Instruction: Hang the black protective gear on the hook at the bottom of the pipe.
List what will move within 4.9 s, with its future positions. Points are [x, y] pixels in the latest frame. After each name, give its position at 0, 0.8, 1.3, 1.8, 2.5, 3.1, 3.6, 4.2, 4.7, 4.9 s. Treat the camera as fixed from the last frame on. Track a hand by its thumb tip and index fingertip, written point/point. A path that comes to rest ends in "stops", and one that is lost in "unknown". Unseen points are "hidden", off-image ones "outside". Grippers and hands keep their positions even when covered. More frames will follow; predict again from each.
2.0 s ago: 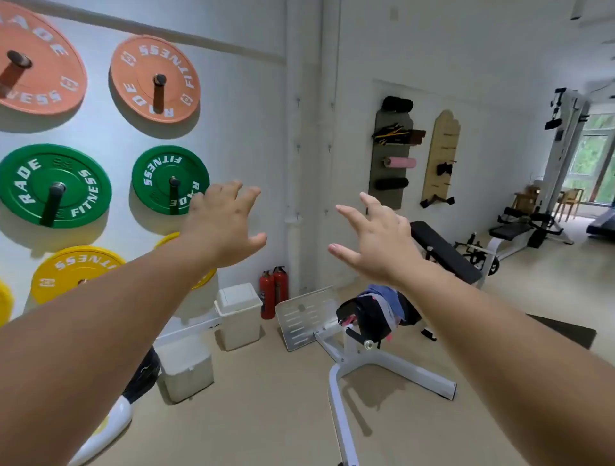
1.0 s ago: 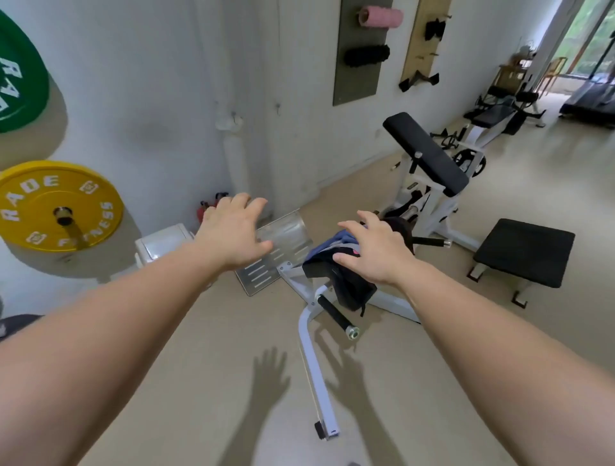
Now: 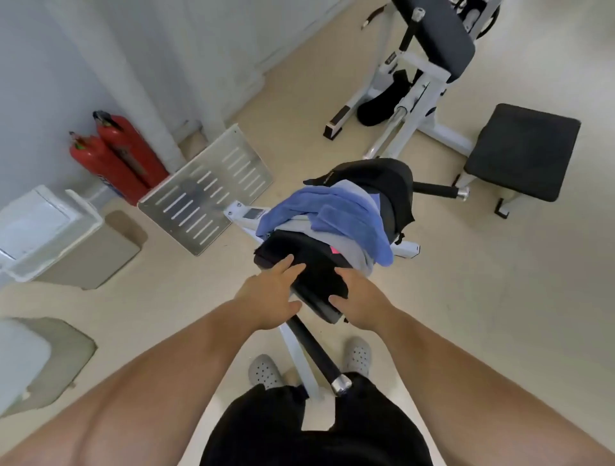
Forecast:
black wrist wrap: [309, 267] [318, 283] [358, 247] [345, 229] [350, 233] [333, 238] [252, 247] [189, 395] [190, 359] [191, 367]
black wrist wrap: [380, 183] [380, 183] [380, 183] [380, 183] [366, 200] [377, 198] [362, 202] [241, 304] [208, 287] [214, 300]
left hand: [301, 301]/[304, 259] [307, 303]/[308, 270] [376, 252]/[384, 223] [347, 210]/[358, 212] [356, 205]/[363, 206] [339, 213]/[347, 215] [237, 227]/[246, 234] [171, 347]/[197, 338] [153, 328]/[146, 342] [175, 356]/[133, 401]
right hand: [332, 296]/[337, 267] [353, 307]/[354, 296] [375, 246]/[371, 224] [414, 192]/[409, 191] [399, 205]/[409, 199] [411, 199]/[407, 196] [354, 195]/[363, 182] [189, 327]/[184, 313] [160, 285]/[178, 290] [122, 291]/[145, 302]

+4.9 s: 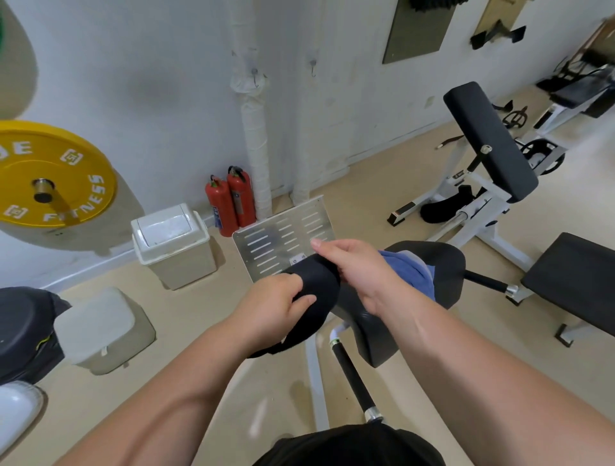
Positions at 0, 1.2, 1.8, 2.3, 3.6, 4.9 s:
black wrist wrap: [293, 322] [280, 285] [171, 287] [284, 315] [213, 304] [236, 179]
black wrist wrap: [313, 288] [299, 290] [354, 311] [348, 337] [212, 302] [241, 171]
left hand: [313, 289]/[292, 301] [276, 258]/[285, 246] [151, 274]/[156, 269] [306, 292]/[314, 284] [156, 256]/[167, 254] [217, 108]/[224, 103]
right hand: [312, 242]/[309, 256] [301, 254]/[296, 260] [395, 269]/[388, 274] [371, 291]/[363, 293] [180, 230]/[184, 218] [228, 86]/[227, 85]

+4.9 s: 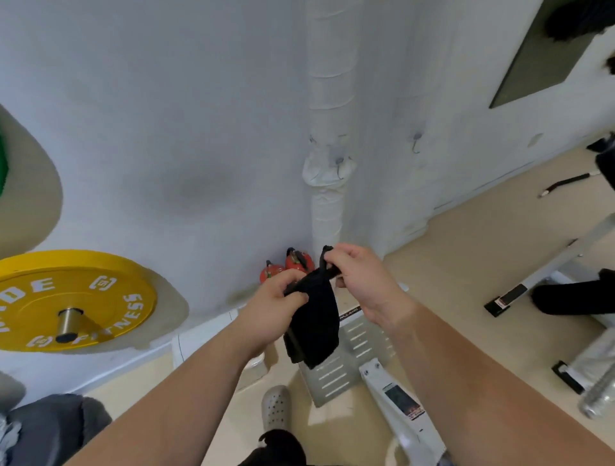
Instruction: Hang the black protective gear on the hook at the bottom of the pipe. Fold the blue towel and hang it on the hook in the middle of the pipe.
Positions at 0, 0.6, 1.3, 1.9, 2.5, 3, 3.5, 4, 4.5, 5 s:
black wrist wrap: [309, 319] [341, 261] [334, 248] [331, 241] stops
black wrist wrap: [319, 319] [347, 263] [338, 250] [332, 245] stops
blue towel: outside outside outside outside outside outside outside outside outside [564, 461]
left hand: [306, 297]/[318, 288] [340, 179]/[349, 181] [330, 180]/[333, 185] [328, 183]/[330, 184] [382, 233]/[384, 228] [524, 395]/[521, 383] outside outside outside [502, 432]/[498, 420]
right hand: [326, 256]/[330, 268] [343, 176]/[346, 189] [346, 178]/[346, 182] [351, 187]/[351, 187] [410, 269]/[414, 271] outside/[563, 464] outside outside outside outside

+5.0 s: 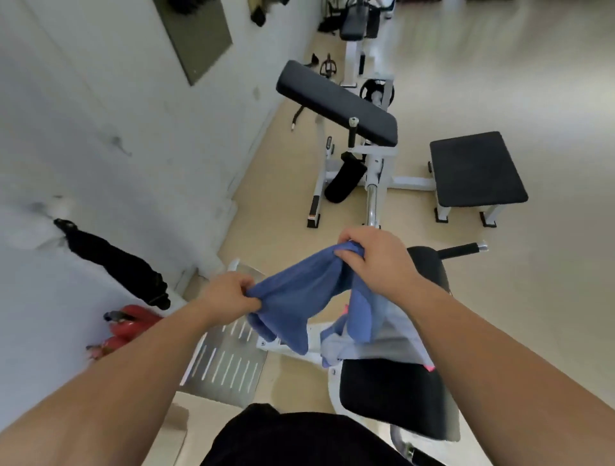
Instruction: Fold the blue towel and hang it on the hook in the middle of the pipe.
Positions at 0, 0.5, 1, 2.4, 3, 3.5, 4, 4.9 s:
blue towel: [307, 288] [207, 313] [82, 348] [145, 267] [132, 260] [122, 254] [126, 257] [115, 250]
left hand: [254, 307]/[245, 304] [124, 301]/[123, 311] [63, 281]/[51, 284] outside [86, 223]/[91, 230] [62, 210]/[66, 212] [70, 218]/[76, 210] [56, 209]/[65, 209]
right hand: [340, 248]/[341, 251] [239, 246]/[250, 248] [72, 297]/[71, 292] [181, 223]/[195, 220] [92, 225]/[71, 218] [85, 227]/[94, 234] [87, 213]/[65, 214] [76, 207]/[64, 204]

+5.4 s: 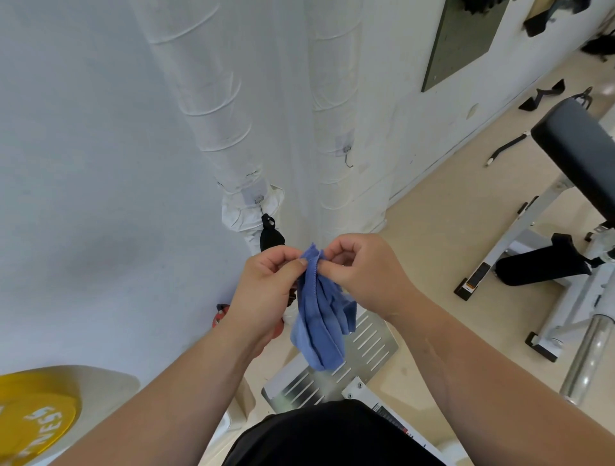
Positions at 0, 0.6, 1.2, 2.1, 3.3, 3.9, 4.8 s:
blue towel: [321, 312] [304, 283] [292, 270] [321, 288] [331, 315] [329, 266] [313, 237]
left hand: [306, 256]/[313, 266] [263, 220]/[273, 222] [198, 228]/[209, 234] [272, 249]/[291, 235] [315, 256]/[326, 258] [281, 237]/[289, 201] [278, 178]/[317, 176]
right hand: [314, 261]/[322, 264] [335, 289]/[346, 290] [359, 247]/[376, 260] [372, 252]/[349, 238] [323, 269]/[347, 256] [363, 218]/[360, 219] [342, 279]/[331, 264]

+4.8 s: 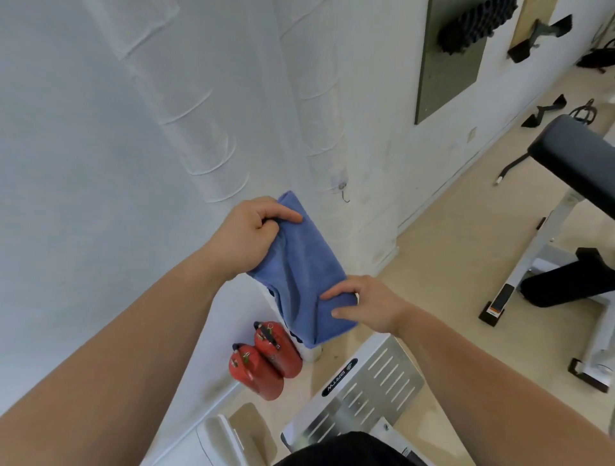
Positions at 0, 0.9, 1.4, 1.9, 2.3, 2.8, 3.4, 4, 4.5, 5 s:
blue towel: [303, 274] [313, 307] [320, 300] [311, 315] [323, 299] [320, 288] [319, 265] [244, 176] [189, 83] [277, 137]
left hand: [266, 224]/[300, 219] [255, 290]/[275, 269] [322, 304]/[321, 274] [301, 285]/[309, 256] [291, 305]/[287, 258] [297, 298]/[280, 257] [301, 282]/[296, 246] [212, 181]/[187, 145] [179, 108]/[152, 62] [267, 156]/[259, 125]
right hand: [335, 311]/[323, 297] [370, 297]/[359, 289] [324, 281]/[322, 271] [322, 277]/[318, 228] [356, 265]/[343, 274] [347, 286]/[336, 255] [346, 275]/[330, 241] [281, 155]/[261, 125] [214, 88]/[209, 67] [297, 136]/[291, 124]

